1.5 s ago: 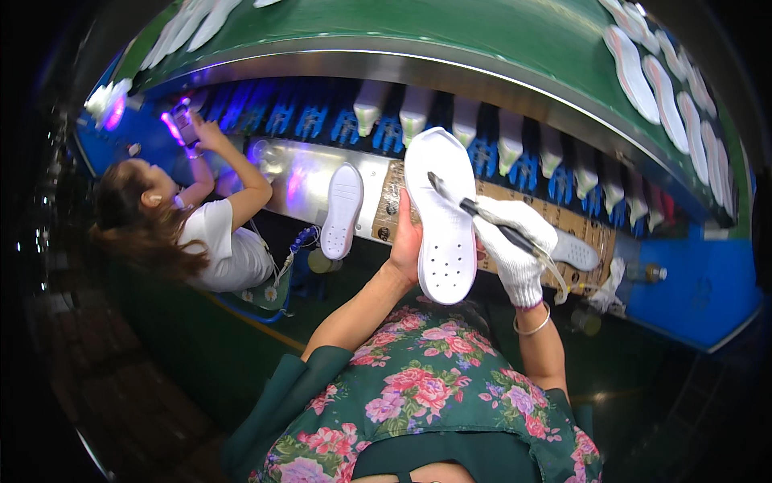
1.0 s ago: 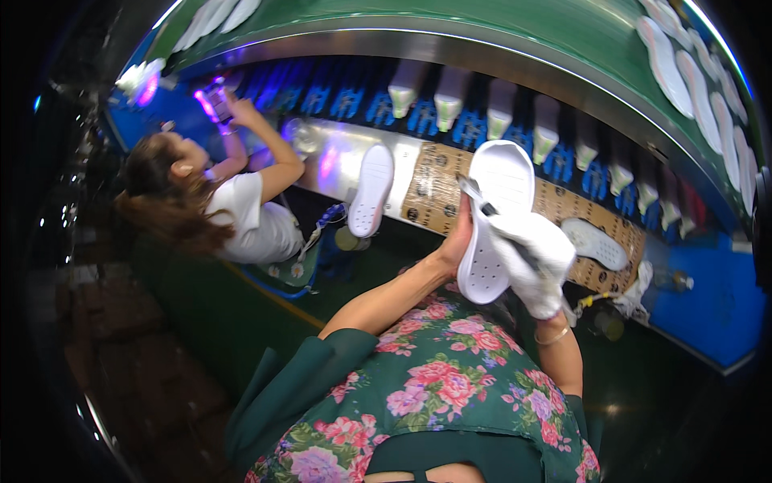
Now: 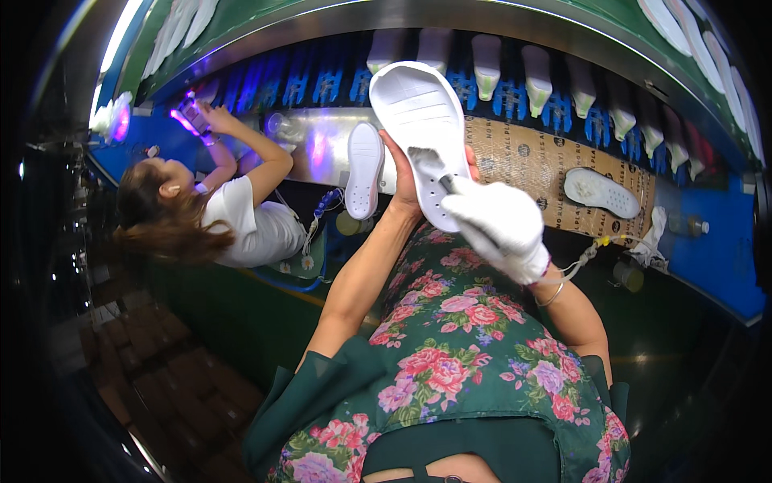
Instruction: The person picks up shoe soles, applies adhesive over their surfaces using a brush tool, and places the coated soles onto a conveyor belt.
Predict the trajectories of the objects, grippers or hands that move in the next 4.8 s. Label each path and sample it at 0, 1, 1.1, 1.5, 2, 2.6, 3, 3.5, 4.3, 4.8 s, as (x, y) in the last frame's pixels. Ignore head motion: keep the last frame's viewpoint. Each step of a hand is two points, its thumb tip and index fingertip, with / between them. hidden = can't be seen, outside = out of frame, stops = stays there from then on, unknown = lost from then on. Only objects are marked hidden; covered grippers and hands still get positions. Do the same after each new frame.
adhesive brush with tube: (456, 191) (451, 199) (447, 200) (449, 210) (530, 139) (495, 183) (515, 142) (507, 149) (466, 172) (483, 172)
white shoe sole: (425, 142) (451, 118) (463, 120) (476, 143) (472, 143) (464, 154) (482, 154) (480, 153) (472, 111) (468, 97)
left hand: (371, 135)/(462, 138) (394, 87)/(480, 108) (408, 81)/(488, 110) (460, 97)/(488, 127) (461, 125)/(496, 129) (418, 164)/(474, 138) (436, 150)/(494, 138) (450, 151)/(489, 137) (412, 121)/(496, 121) (398, 102)/(486, 102)
right hand: (463, 217)/(450, 201) (461, 235)/(449, 219) (459, 233)/(446, 217) (463, 229)/(453, 219) (538, 151)/(539, 135) (499, 199)/(500, 182) (513, 169)/(518, 150) (501, 176)/(508, 154) (475, 196)/(475, 177) (483, 200)/(477, 185)

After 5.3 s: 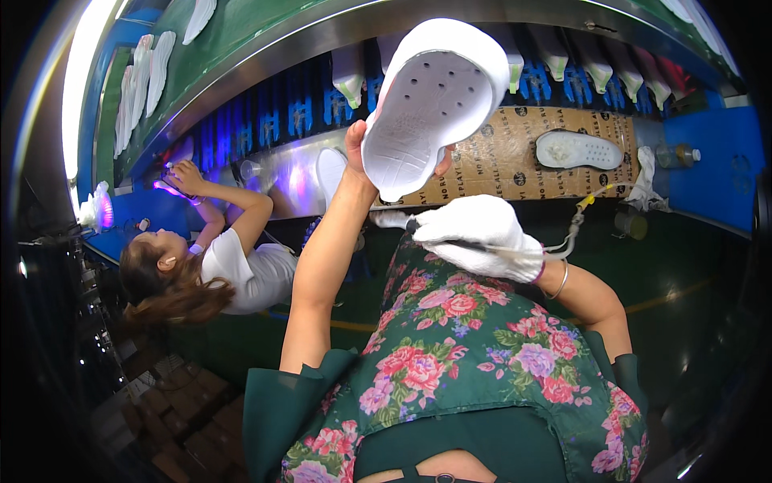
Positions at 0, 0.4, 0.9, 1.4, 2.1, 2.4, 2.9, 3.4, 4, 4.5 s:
adhesive brush with tube: (414, 225) (423, 209) (470, 153) (549, 171) (521, 171) (502, 168) (489, 147) (422, 169) (439, 135) (433, 141)
white shoe sole: (428, 115) (455, 120) (434, 117) (451, 93) outside stops
white shoe sole: (200, 18) (200, 18) (200, 18) (200, 18) (200, 18) (195, 38) (188, 81) (402, 221) (424, 177) (419, 181)
left hand: (349, 123)/(433, 98) (369, 105)/(444, 96) (376, 116)/(435, 112) (353, 145)/(451, 94) outside (230, 29)/(218, 24) (188, 117)/(178, 116) (362, 165)/(393, 155) (367, 167)/(453, 147) (366, 166)/(441, 142)
right hand: (436, 243)/(425, 233) (442, 238)/(423, 226) (476, 167)/(473, 148) (553, 184)/(553, 164) (529, 176)/(529, 165) (510, 169)/(510, 159) (503, 150)/(503, 138) (440, 175)/(435, 154) (455, 161)/(445, 134) (445, 167)/(439, 151)

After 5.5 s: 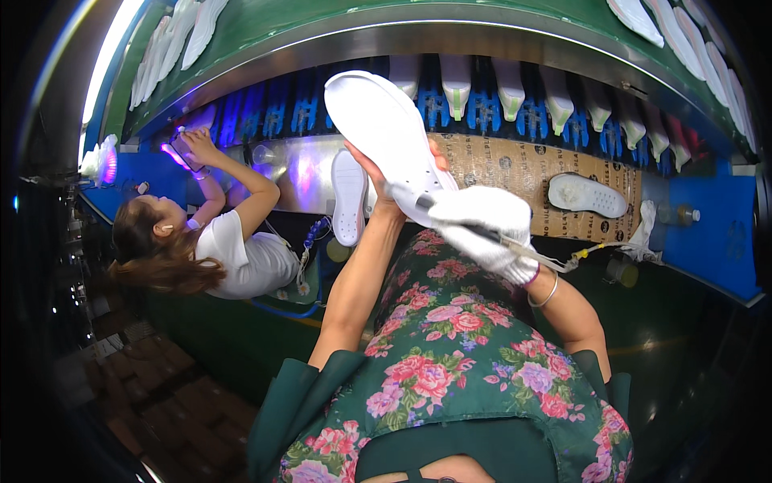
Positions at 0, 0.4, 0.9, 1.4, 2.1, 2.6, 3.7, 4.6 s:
adhesive brush with tube: (434, 206) (431, 193) (422, 216) (417, 233) (489, 166) (475, 203) (479, 158) (444, 204)
white shoe sole: (388, 145) (387, 133) (424, 129) (454, 175) (444, 164) (454, 177) (458, 168) (437, 136)
left hand: (339, 146)/(425, 129) (334, 127)/(415, 113) (375, 102)/(455, 118) (468, 134)/(472, 149) (432, 149)/(464, 148) (400, 184)/(445, 167) (427, 171)/(473, 153) (390, 148)/(465, 137)
right hand: (444, 227)/(436, 213) (440, 223)/(427, 210) (437, 245)/(420, 233) (438, 253)/(425, 246) (494, 177)/(494, 160) (476, 221)/(476, 201) (483, 195)/(490, 165) (459, 221)/(456, 202)

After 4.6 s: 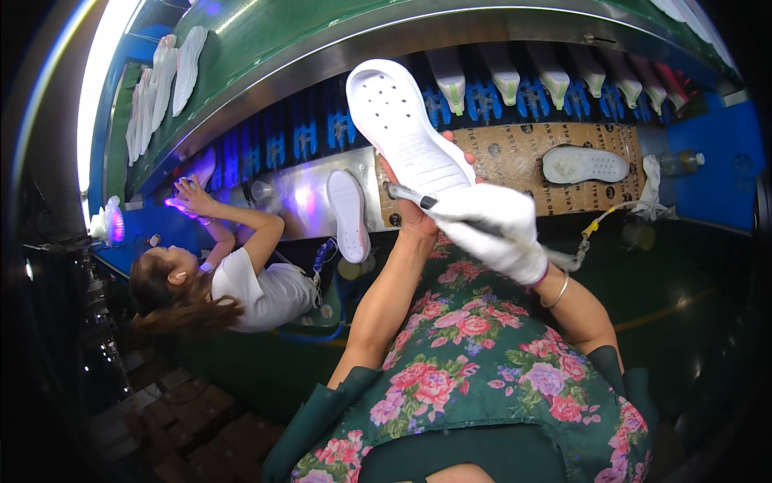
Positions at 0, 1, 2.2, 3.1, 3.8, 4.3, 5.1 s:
adhesive brush with tube: (434, 205) (435, 252) (483, 139) (529, 187) (554, 182) (572, 171) (606, 100)
white shoe sole: (408, 139) (411, 140) (445, 174) (384, 169) (418, 158) (443, 167) (427, 180)
left hand: (374, 159)/(446, 133) (353, 150)/(433, 127) (407, 167)/(463, 164) (350, 177)/(414, 200) (370, 202)/(426, 155) (385, 196)/(454, 166) (382, 183)/(458, 177)
right hand: (453, 220)/(445, 201) (449, 263)/(440, 250) (486, 152)/(481, 140) (544, 186)/(538, 176) (567, 184)/(562, 170) (592, 172)/(586, 155) (629, 117)/(624, 99)

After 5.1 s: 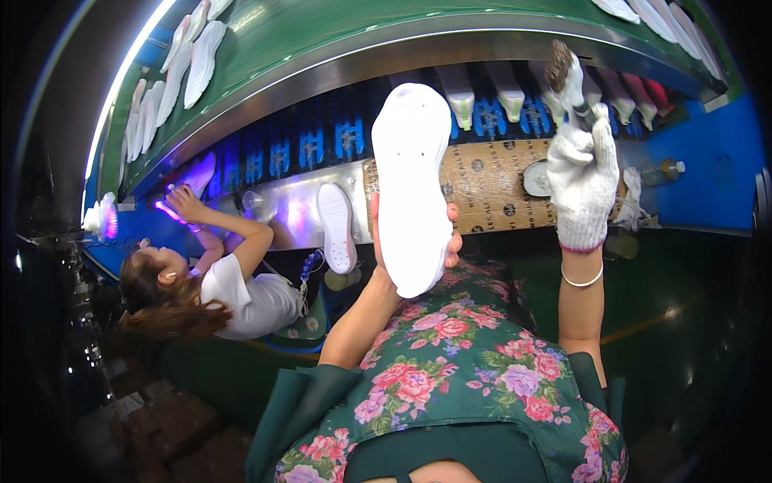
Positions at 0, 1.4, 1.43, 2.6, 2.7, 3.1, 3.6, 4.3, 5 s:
adhesive brush with tube: (581, 109) (521, 205) (505, 209) (445, 182) (430, 199) (486, 188) (499, 195) (490, 194) (558, 205)
white shoe sole: (411, 190) (439, 177) (439, 176) (456, 150) (451, 157) (443, 162) (435, 162) (450, 164) (408, 176)
left hand: (369, 192)/(441, 186) (382, 182)/(461, 160) (384, 182)/(462, 160) (415, 187)/(492, 169) (414, 176)/(497, 174) (409, 171)/(459, 153) (390, 171)/(451, 150) (401, 162)/(460, 152) (360, 177)/(433, 197)
right hand: (604, 124)/(599, 106) (528, 229)/(536, 204) (516, 230)/(524, 207) (453, 209)/(476, 183) (460, 216)/(468, 180) (497, 200)/(500, 182) (521, 201)/(515, 183) (494, 204)/(494, 186) (575, 208)/(569, 195)

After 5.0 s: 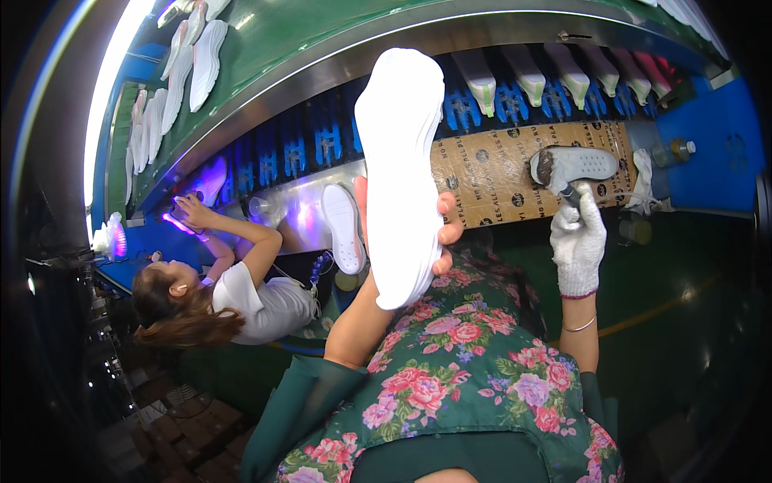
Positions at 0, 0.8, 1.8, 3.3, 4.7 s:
adhesive brush with tube: (568, 194) (554, 222) (492, 193) (409, 181) (373, 243)
white shoe sole: (401, 178) (482, 101) outside outside hidden
white shoe sole: (206, 63) (206, 63) (201, 84) (393, 221) (343, 177)
left hand: (357, 179)/(432, 196) (349, 129)/(494, 103) (216, 100)/(198, 88) (356, 210)/(437, 189) (314, 185)/(411, 181)
right hand: (586, 197)/(580, 184) (567, 227)/(568, 219) (504, 191)/(503, 181) (422, 201)/(415, 181) (401, 260)/(380, 247)

